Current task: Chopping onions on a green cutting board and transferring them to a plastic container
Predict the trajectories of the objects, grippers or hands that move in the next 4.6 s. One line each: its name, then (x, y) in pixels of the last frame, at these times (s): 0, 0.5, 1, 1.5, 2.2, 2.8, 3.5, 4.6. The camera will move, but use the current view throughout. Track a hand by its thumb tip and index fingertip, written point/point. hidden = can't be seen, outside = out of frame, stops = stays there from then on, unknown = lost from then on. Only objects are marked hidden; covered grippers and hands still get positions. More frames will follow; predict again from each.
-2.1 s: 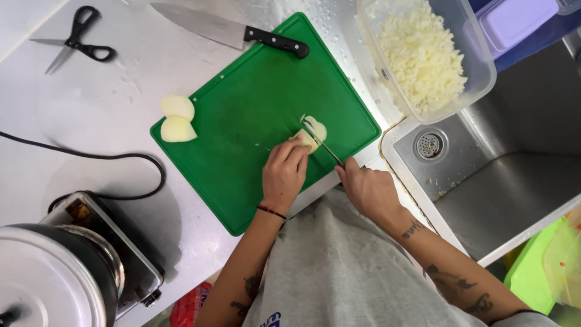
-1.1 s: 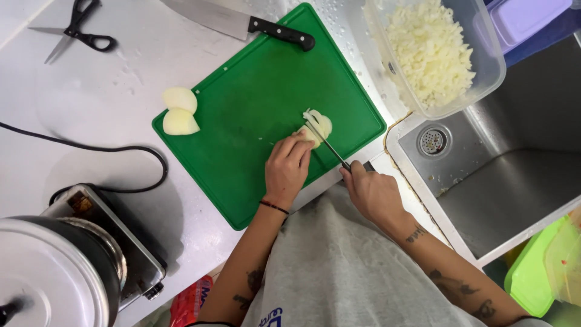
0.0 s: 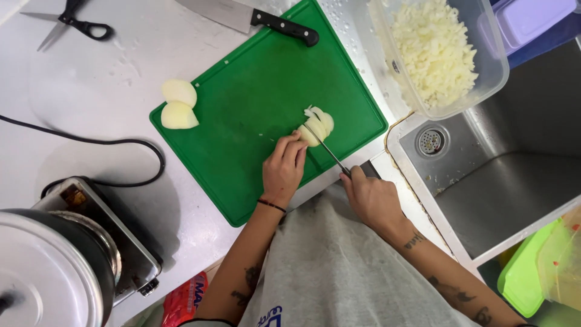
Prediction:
small serrated knife with dark handle: (335, 158) (325, 152) (341, 172) (328, 158) (325, 159) (380, 160) (343, 93) (321, 96)
left hand: (305, 145)/(305, 144) (305, 144)/(306, 145) (300, 148)/(300, 141) (308, 140)/(319, 131) (309, 139)/(318, 130) (296, 123)/(324, 98) (308, 147)/(318, 123) (310, 147)/(318, 106)
right hand: (343, 179)/(356, 182) (330, 167)/(343, 171) (353, 198)/(368, 201) (338, 175)/(348, 178) (330, 172)/(342, 174) (379, 185)/(389, 192) (328, 131)/(337, 122) (329, 132)/(335, 129)

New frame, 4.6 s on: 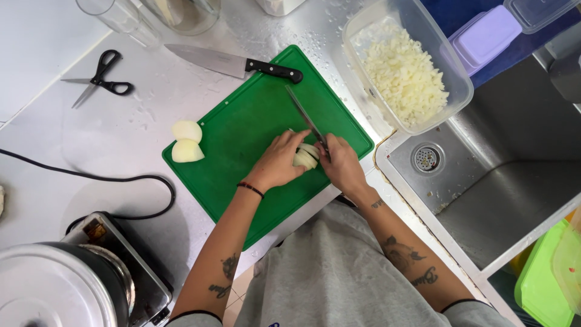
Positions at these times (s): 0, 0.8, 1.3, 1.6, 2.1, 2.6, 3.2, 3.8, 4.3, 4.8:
small serrated knife with dark handle: (310, 124) (313, 118) (275, 134) (301, 114) (274, 131) (309, 158) (305, 173) stops
peeled onion half, cut into pieces: (306, 157) (289, 174) (284, 175) (289, 175) (282, 176) (281, 158) (281, 164) stops
left hand: (304, 169)/(308, 132) (292, 189)/(286, 165) (290, 192)/(275, 155) (293, 186)/(289, 158) (291, 187)/(275, 152) (290, 165)/(272, 145) (286, 172)/(271, 149) (287, 173)/(270, 154) (287, 175)/(275, 157) (282, 174)/(273, 157)
right hand: (321, 154)/(326, 151) (315, 157)/(321, 154) (290, 162)/(293, 157) (307, 149)/(317, 144) (292, 155)/(296, 154) (314, 174)/(330, 176) (311, 187)/(323, 184) (308, 190)/(319, 188) (311, 189)/(324, 188) (306, 190)/(320, 191)

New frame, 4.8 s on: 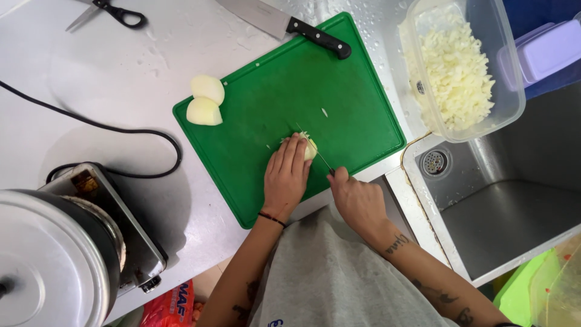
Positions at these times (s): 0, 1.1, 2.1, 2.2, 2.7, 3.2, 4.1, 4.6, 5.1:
small serrated knife with dark handle: (327, 163) (324, 162) (327, 164) (325, 162) (318, 157) (332, 177) (315, 159) (326, 166) (321, 167)
left hand: (311, 159)/(304, 139) (314, 158)/(303, 143) (315, 159)/(303, 146) (315, 160)/(304, 147) (314, 159)/(304, 147) (316, 162)/(306, 149) (313, 161)/(304, 147) stops
right hand: (329, 179)/(343, 183) (328, 180)/(342, 184) (330, 181)/(344, 186) (329, 182)/(343, 187) (322, 175)/(335, 178) (337, 196)/(352, 196) (319, 176)/(332, 180) (329, 185)/(344, 189) (323, 186)/(339, 189)

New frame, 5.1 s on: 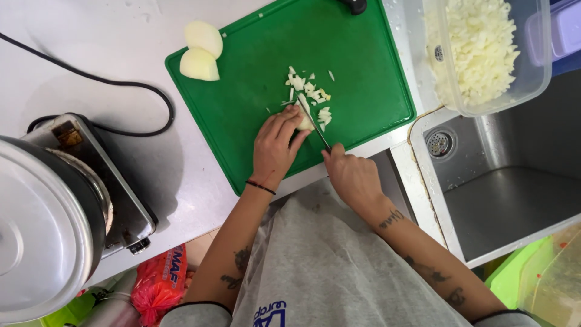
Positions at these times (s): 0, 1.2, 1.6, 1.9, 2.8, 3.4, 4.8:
peeled onion half, cut into pieces: (306, 115) (305, 114) (306, 109) (307, 107) (310, 103) (310, 101) (308, 98)
right hand: (323, 157)/(339, 162) (324, 161)/(340, 167) (315, 156)/(330, 159) (321, 164)/(335, 167) (317, 164)/(332, 170) (326, 159)/(342, 166) (331, 169)/(348, 173)

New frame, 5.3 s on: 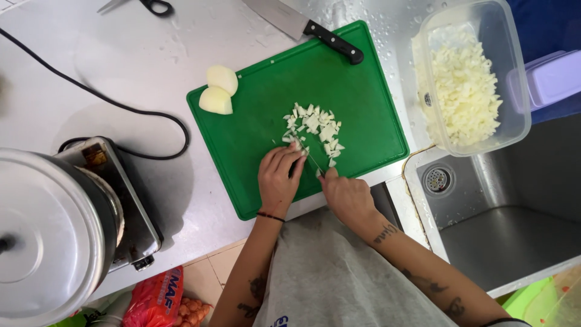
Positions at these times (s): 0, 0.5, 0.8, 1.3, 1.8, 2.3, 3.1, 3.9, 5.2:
small serrated knife with dark handle: (315, 164) (320, 175) (312, 166) (322, 181) (316, 180) (312, 180) (309, 180) (352, 164) (399, 150)
left hand: (306, 157)/(301, 154) (303, 157)/(300, 154) (304, 156)/(301, 153) (301, 156)/(299, 153) (298, 154)/(297, 150) (293, 159)/(286, 148) (289, 157)/(287, 153) (327, 141)/(323, 133) (290, 149)/(304, 128)
right hand: (322, 182)/(333, 184) (327, 196)/(343, 201) (315, 180)/(330, 183) (328, 199)/(343, 202) (322, 197)/(334, 199) (324, 195)/(339, 195) (324, 195)/(339, 198) (355, 177)/(371, 179) (390, 172)/(404, 164)

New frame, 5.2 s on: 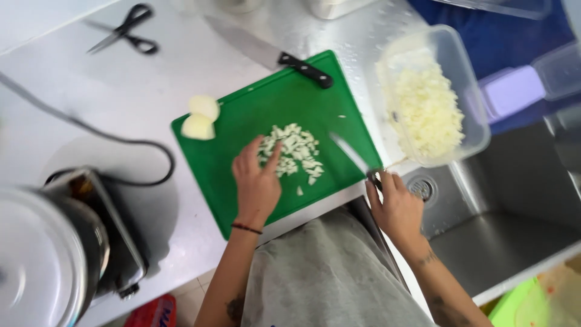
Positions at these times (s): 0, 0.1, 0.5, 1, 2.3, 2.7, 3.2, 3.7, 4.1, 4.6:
small serrated knife with dark handle: (360, 162) (369, 135) (344, 90) (357, 101) stops
large chef's knife with black handle: (270, 55) (270, 55) (270, 55) (293, 57) (324, 179) (305, 184) (363, 147) (464, 128) (469, 174) (488, 216)
peeled onion half, cut into pieces: (292, 152) (292, 152) (292, 152) (292, 152) (304, 160) (298, 160) (353, 127) (440, 128) hidden hidden
left hand: (270, 168)/(281, 147) (266, 168)/(275, 142) (242, 184)/(245, 158) (234, 181)/(239, 160) (284, 150)/(300, 132) (275, 154)/(290, 131) (331, 108)/(350, 87) (450, 89)/(465, 59) (459, 116)/(491, 84) (410, 144)/(433, 121)
right hand: (365, 184)/(377, 176) (375, 163)/(382, 147) (352, 106)/(351, 83) (336, 97)/(329, 69) (333, 224)/(342, 201) (313, 223)/(321, 201) (364, 198)/(378, 173) (471, 191)/(467, 159) (478, 242)/(472, 210) (488, 278)/(489, 254)

